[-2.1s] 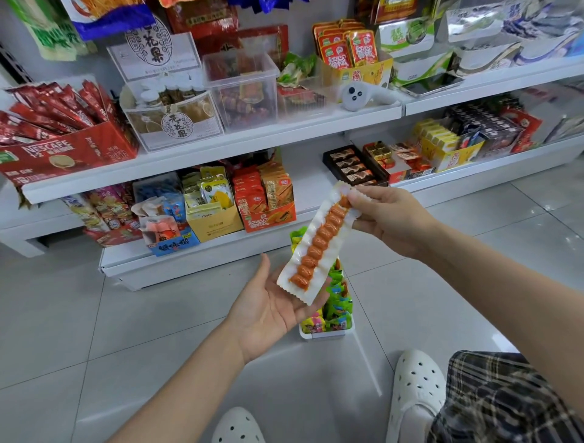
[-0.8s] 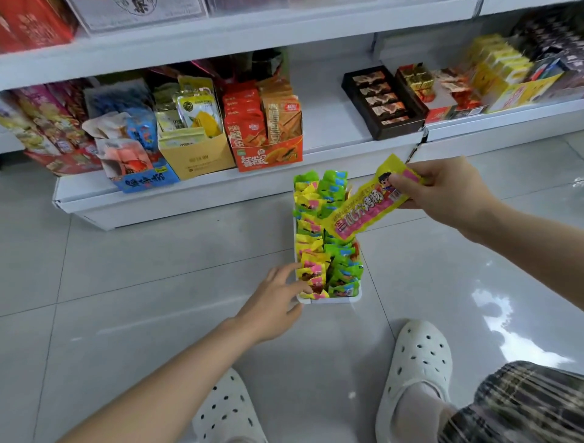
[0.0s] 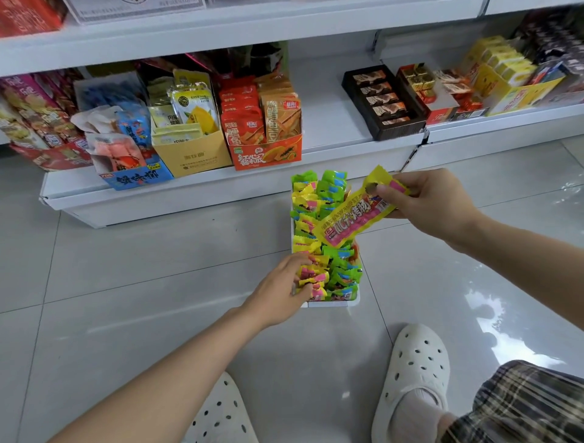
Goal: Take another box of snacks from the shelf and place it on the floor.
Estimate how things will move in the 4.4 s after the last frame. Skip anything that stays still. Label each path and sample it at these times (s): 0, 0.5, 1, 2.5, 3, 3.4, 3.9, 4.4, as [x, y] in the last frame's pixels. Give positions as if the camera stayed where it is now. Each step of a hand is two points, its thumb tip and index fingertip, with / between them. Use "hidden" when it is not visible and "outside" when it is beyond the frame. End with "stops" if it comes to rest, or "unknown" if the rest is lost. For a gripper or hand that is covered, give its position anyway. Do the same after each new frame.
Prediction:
yellow and pink sausage packet: [360, 208] [335, 231] [309, 263] hidden hidden hidden hidden hidden
yellow and pink sausage packet: hidden hidden hidden [307, 248] [345, 200] [404, 191] [347, 231] [380, 207]
left hand: [312, 283]/[314, 261] [315, 279]/[313, 270] [305, 288]/[314, 274] [316, 258]/[298, 278] [298, 267]/[316, 261] [288, 279]/[298, 260] [341, 312]/[345, 267] [342, 293]/[317, 265]
right hand: [376, 187]/[371, 191] [352, 208]/[347, 210] [308, 259]/[316, 254] [310, 245]/[313, 241] [368, 180]/[377, 186] [423, 158]/[429, 164] [388, 139]/[390, 153] [442, 123]/[445, 141]

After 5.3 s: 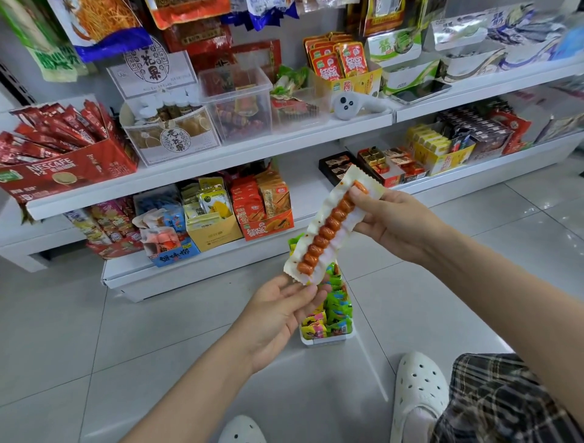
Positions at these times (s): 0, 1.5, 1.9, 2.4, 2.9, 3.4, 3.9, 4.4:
yellow and pink sausage packet: [332, 227] [324, 244] [310, 272] [305, 294] [305, 291] hidden hidden hidden
yellow and pink sausage packet: hidden hidden hidden hidden hidden [305, 293] [331, 242] [315, 244]
left hand: [315, 288]/[319, 273] [285, 287]/[289, 281] [317, 319]/[316, 306] [314, 327]/[318, 306] [313, 317]/[316, 307] [311, 319]/[315, 309] [308, 305]/[298, 276] [290, 284]/[286, 287]
right hand: [349, 194]/[337, 197] [333, 232]/[327, 231] [317, 259]/[315, 258] [307, 292]/[308, 285] [313, 280]/[315, 285] [309, 292]/[311, 289] [342, 213]/[356, 213] [350, 200]/[363, 205]

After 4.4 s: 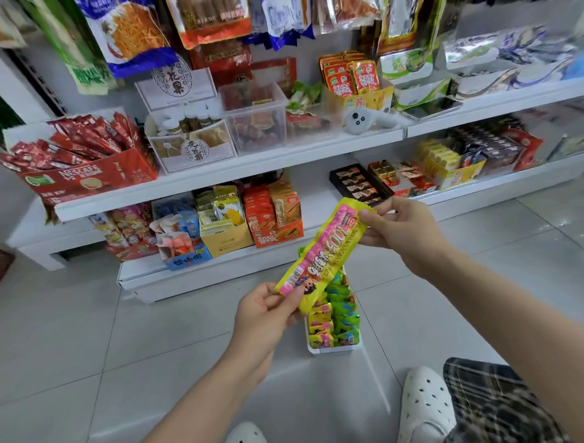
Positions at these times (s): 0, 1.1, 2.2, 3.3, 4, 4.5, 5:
yellow and pink sausage packet: [326, 254] [327, 252] [325, 262] [324, 272] [315, 307] [318, 307] hidden
left hand: [301, 291]/[297, 294] [319, 299]/[306, 272] [299, 280]/[293, 272] [326, 331]/[320, 306] [322, 338]/[322, 314] [319, 329]/[320, 317] [324, 331]/[318, 306]
right hand: [360, 213]/[373, 217] [353, 222]/[340, 226] [351, 235]/[341, 238] [337, 260]/[333, 262] [315, 303]/[317, 301] [316, 288]/[322, 292] [324, 286]/[326, 287]

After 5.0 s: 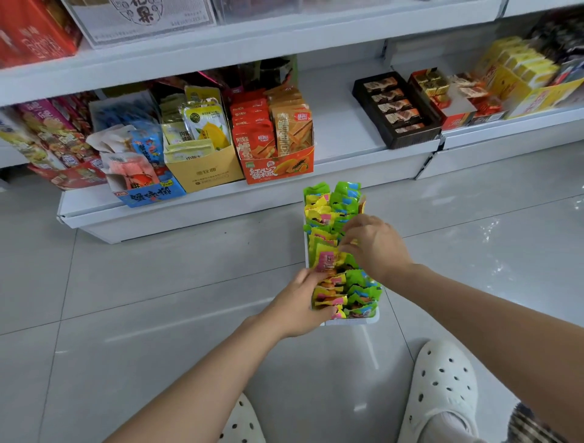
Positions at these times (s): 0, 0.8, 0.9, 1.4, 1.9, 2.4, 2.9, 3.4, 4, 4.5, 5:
yellow and pink sausage packet: [327, 258] [324, 263] [324, 263] [357, 236] [383, 227] [390, 217] [406, 218] [404, 197] [384, 206] [372, 221] [372, 209]
left hand: [336, 305]/[328, 269] [340, 306]/[328, 269] [340, 307]/[327, 271] [349, 295]/[335, 253] [351, 326]/[322, 291] [338, 291]/[306, 254] [340, 284]/[355, 310] [305, 238]/[357, 248] [340, 269]/[351, 250] [322, 252]/[310, 228] [346, 277]/[340, 244]
right hand: [339, 245]/[341, 245] [336, 262]/[333, 258] [328, 256]/[327, 253] [382, 176]/[389, 183] [445, 145]/[451, 157] [459, 151]/[463, 161] [434, 154]/[409, 147] [444, 141]/[419, 143] [439, 157]/[407, 132] [413, 184]/[400, 190] [393, 185]/[390, 194]

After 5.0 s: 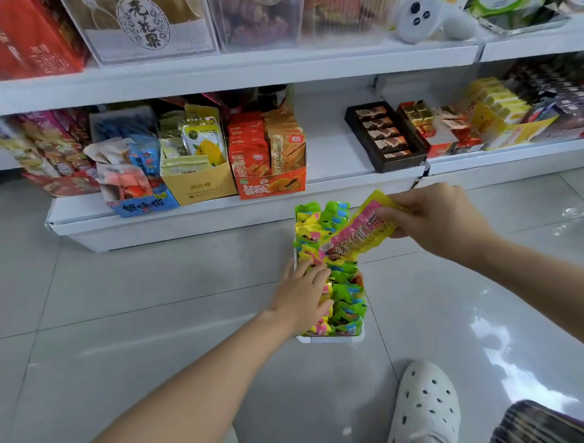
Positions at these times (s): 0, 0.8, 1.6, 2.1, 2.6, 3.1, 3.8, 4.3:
yellow and pink sausage packet: [358, 230] [323, 262] [310, 280] hidden hidden hidden hidden hidden
green and blue sausage packet: hidden hidden hidden [309, 270] [372, 232] [391, 258] [386, 235] [404, 224]
left hand: [333, 295]/[328, 262] [316, 323]/[322, 291] [312, 310]/[316, 290] [314, 309]/[317, 287] [314, 316]/[307, 281] [345, 332]/[350, 315] [323, 299]/[303, 288] [337, 296]/[332, 249]
right hand: [378, 208]/[376, 217] [331, 250]/[336, 252] [303, 274]/[305, 271] [315, 268]/[319, 265] [400, 205]/[416, 214] [441, 159]/[464, 172] [471, 150]/[432, 174] [447, 159]/[437, 121]

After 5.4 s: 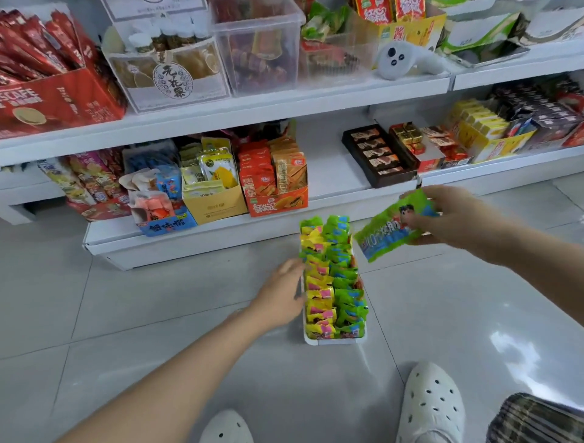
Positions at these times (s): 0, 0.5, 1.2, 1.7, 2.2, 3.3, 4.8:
green and blue sausage packet: [394, 226] [360, 240] [314, 272] [311, 284] [316, 283] hidden hidden
yellow and pink sausage packet: hidden hidden hidden hidden [317, 271] [349, 240] [366, 225]
left hand: [309, 290]/[311, 261] [329, 297]/[324, 273] [316, 309]/[318, 284] [317, 304]/[316, 293] [317, 303]/[313, 296] [325, 303]/[327, 288] [343, 294]/[338, 259]
right hand: [400, 219]/[402, 209] [369, 234]/[368, 235] [323, 278]/[318, 271] [312, 281]/[315, 277] [318, 268]/[321, 262] [402, 174]/[414, 188] [409, 178]/[398, 180]

